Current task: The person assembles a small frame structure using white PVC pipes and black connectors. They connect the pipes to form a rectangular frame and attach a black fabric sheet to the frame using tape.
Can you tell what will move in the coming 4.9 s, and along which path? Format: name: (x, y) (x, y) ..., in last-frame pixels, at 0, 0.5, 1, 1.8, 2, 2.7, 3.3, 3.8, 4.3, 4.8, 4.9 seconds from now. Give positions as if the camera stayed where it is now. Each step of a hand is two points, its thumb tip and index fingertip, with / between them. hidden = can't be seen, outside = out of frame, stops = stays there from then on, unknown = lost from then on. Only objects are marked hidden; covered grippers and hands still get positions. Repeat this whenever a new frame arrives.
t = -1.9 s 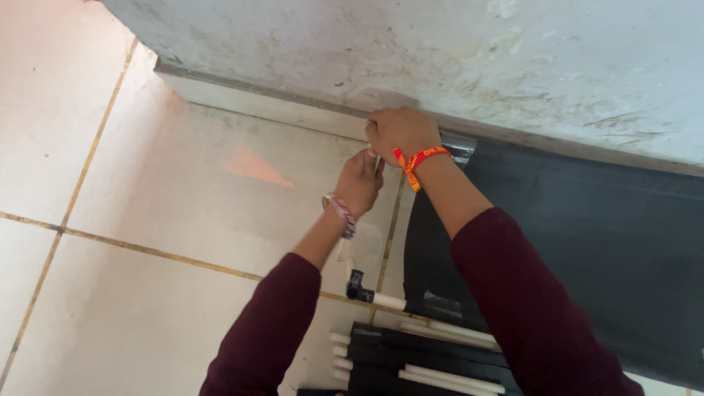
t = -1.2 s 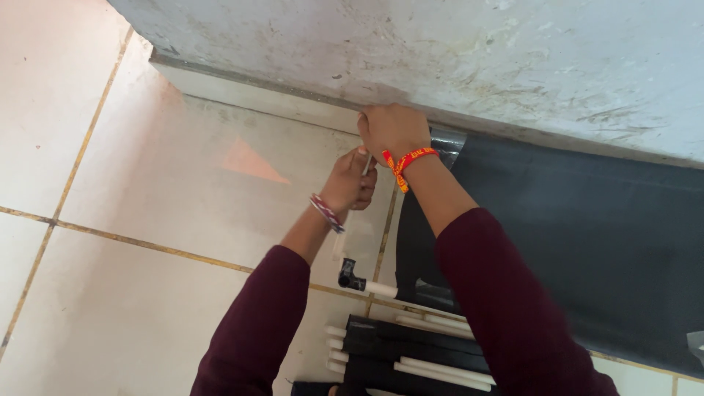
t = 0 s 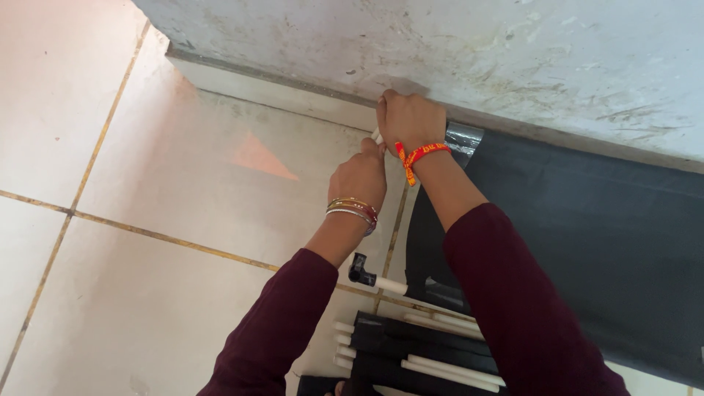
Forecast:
black fabric rack with pipe frame: (588, 247) (587, 246) (584, 255) (587, 242) (587, 242) (587, 242) (587, 242) (587, 242) (587, 242) (578, 237) (579, 232)
white PVC pipe: (362, 194) (369, 188) (341, 229) (323, 269) (322, 272) (400, 303) (484, 348) (484, 348) hidden hidden hidden
white PVC pipe: hidden hidden hidden hidden hidden (464, 316) (496, 336) (394, 369) (292, 253) (356, 197) (362, 193)
left hand: (381, 152)/(370, 162) (376, 143)/(383, 168) (366, 203)/(355, 203) (334, 262)/(334, 246) (331, 267)/(325, 252) (382, 298)/(388, 291) (437, 321)/(429, 296) (387, 324)/(367, 278) (315, 234)/(318, 212) (370, 184)/(374, 150) (375, 178)/(378, 143)
right hand: (382, 102)/(390, 109) (379, 106)/(386, 112) (378, 105)/(389, 114) (413, 209)/(415, 176) (462, 345)/(458, 334) (509, 325)/(515, 313) (552, 375)/(550, 365) outside (435, 222)/(424, 208) (395, 121)/(391, 123) (395, 110)/(391, 114)

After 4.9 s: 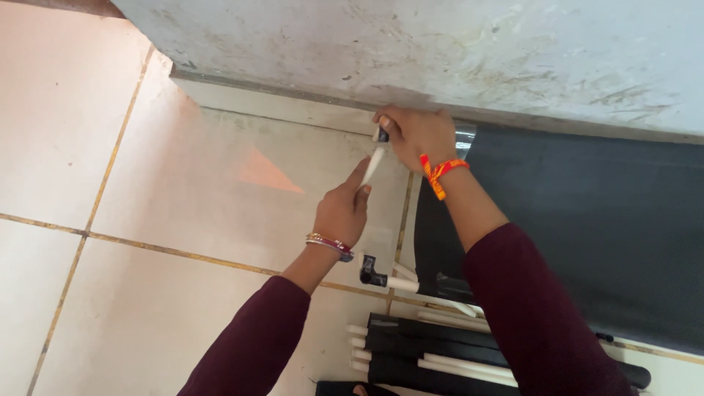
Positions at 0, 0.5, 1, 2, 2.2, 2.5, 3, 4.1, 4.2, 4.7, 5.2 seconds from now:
black fabric rack with pipe frame: (577, 229) (579, 226) (567, 246) (578, 245) (578, 245) (582, 262) (584, 270) (584, 251) stops
white PVC pipe: (355, 204) (360, 175) (364, 180) (368, 181) (364, 186) (376, 186) stops
left hand: (366, 187)/(367, 153) (370, 158)/(367, 124) (374, 160)/(365, 122) (358, 215)/(352, 192) (396, 286)/(382, 257) (376, 299)/(371, 285) (364, 297)/(365, 291) (363, 296)/(370, 289) (364, 295)/(370, 289) (365, 296)/(370, 289) (381, 306)/(364, 238)
right hand: (382, 120)/(379, 124) (381, 92)/(379, 101) (386, 98)/(383, 100) (374, 185)/(379, 185) (354, 199)/(361, 213) (374, 183)/(367, 197) (379, 184)/(368, 195) (378, 176)/(367, 188) (378, 176)/(366, 189) stops

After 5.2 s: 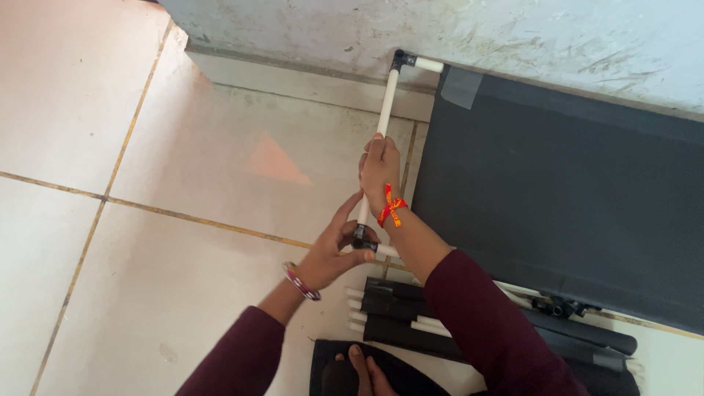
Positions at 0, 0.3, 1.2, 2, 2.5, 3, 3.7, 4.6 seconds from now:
black fabric rack with pipe frame: (574, 196) (572, 192) (574, 190) (586, 194) (571, 173) (613, 196) (536, 187) (519, 178)
white PVC pipe: (378, 146) (378, 144) (373, 144) (374, 145) (371, 146) (371, 148) (367, 134) (367, 134)
left hand: (377, 253)/(362, 190) (367, 215)/(357, 190) (360, 201)/(360, 196) (360, 197)/(367, 202) (367, 197)/(367, 206) (365, 187)/(363, 205) (369, 192)/(335, 147) (642, 212)/(620, 152)
right hand: (379, 136)/(366, 151) (377, 134)/(366, 151) (371, 138)/(359, 139) (423, 107)/(422, 79) (382, 57)/(384, 56) (409, 112)/(409, 73) outside outside

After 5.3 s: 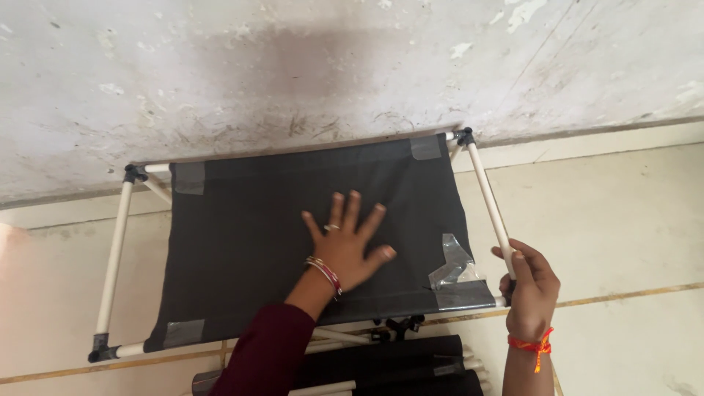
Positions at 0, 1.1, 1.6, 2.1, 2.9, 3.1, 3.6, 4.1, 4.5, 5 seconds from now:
left hand: (395, 252)/(381, 206) (401, 298)/(427, 266) (360, 318)/(376, 308) (358, 325)/(371, 316) (331, 329)/(326, 336) (330, 328)/(325, 329) (332, 326)/(324, 321) (332, 324)/(324, 323) (332, 319)/(323, 326) (342, 320)/(331, 334)
right hand: (517, 254)/(509, 242) (510, 254)/(507, 246) (517, 251)/(507, 246) (517, 250)/(507, 248) (516, 249)/(507, 246) (516, 250)/(507, 247) (525, 272)/(530, 264) outside/(326, 372) (350, 333)/(358, 320) (356, 315)/(362, 312)

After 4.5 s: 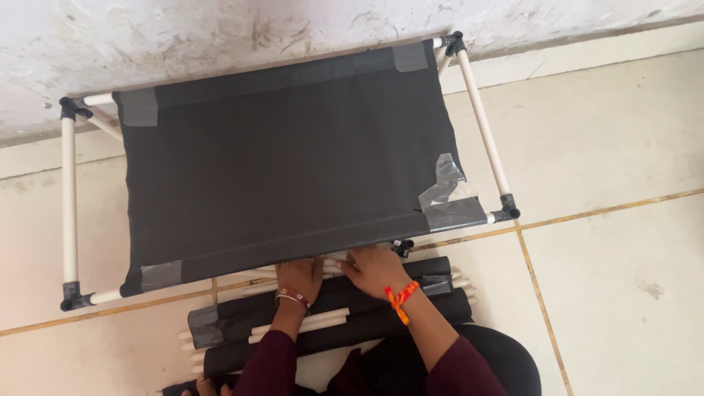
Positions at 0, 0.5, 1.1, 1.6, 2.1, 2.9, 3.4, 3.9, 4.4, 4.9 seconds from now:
white PVC pipe: hidden hidden hidden hidden hidden (299, 272) (325, 285) (331, 291) (333, 296) (318, 271)
left hand: (321, 255)/(314, 262) (332, 255)/(323, 270) (332, 261)/(324, 254) (334, 258)/(323, 249) (346, 264)/(337, 249) (312, 274)/(320, 257) (352, 266)/(353, 251) (360, 265)/(361, 252) (361, 272)/(364, 256) (339, 266)/(332, 261)
right hand: (340, 265)/(348, 252) (346, 248)/(351, 245) (348, 261)/(347, 254) (343, 259)/(340, 254) (348, 247)/(346, 243) (364, 233)/(359, 242) (377, 230)/(372, 240) (377, 234)/(371, 230) (372, 238)/(363, 234) (372, 238)/(369, 227)

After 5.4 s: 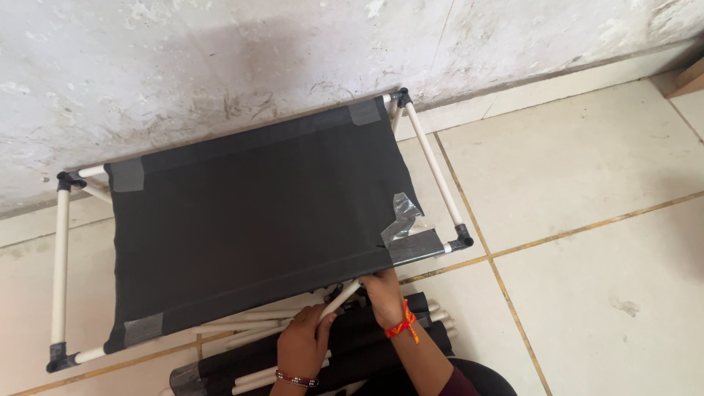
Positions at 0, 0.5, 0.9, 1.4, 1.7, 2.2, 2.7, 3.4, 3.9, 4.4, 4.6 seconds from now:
white PVC pipe: (317, 321) (321, 319) (320, 322) (333, 337) (330, 335) (332, 354) (331, 352) (320, 331) (324, 341) (328, 341) (330, 339)
black plastic connector: hidden (373, 284) (369, 286) (381, 284) (377, 285) (386, 297) (423, 289) (391, 286) (397, 299) stops
left hand: (332, 313)/(326, 309) (334, 317)/(328, 308) (339, 317)/(338, 305) (346, 324)/(349, 331) (348, 325)/(347, 332) (353, 335)/(345, 358) (341, 344)/(330, 369) (338, 324)/(332, 342) (344, 337)/(331, 353) (348, 337)/(334, 352) (350, 338)/(333, 353)
right hand: (359, 271)/(356, 257) (382, 256)/(362, 262) (394, 269)/(360, 272) (376, 294)/(362, 283) (401, 287)/(374, 274) (393, 283)/(385, 287) (410, 298)/(406, 276) (379, 312)/(378, 288) (375, 330)/(387, 314) (386, 323)/(392, 311) (400, 305)/(391, 308)

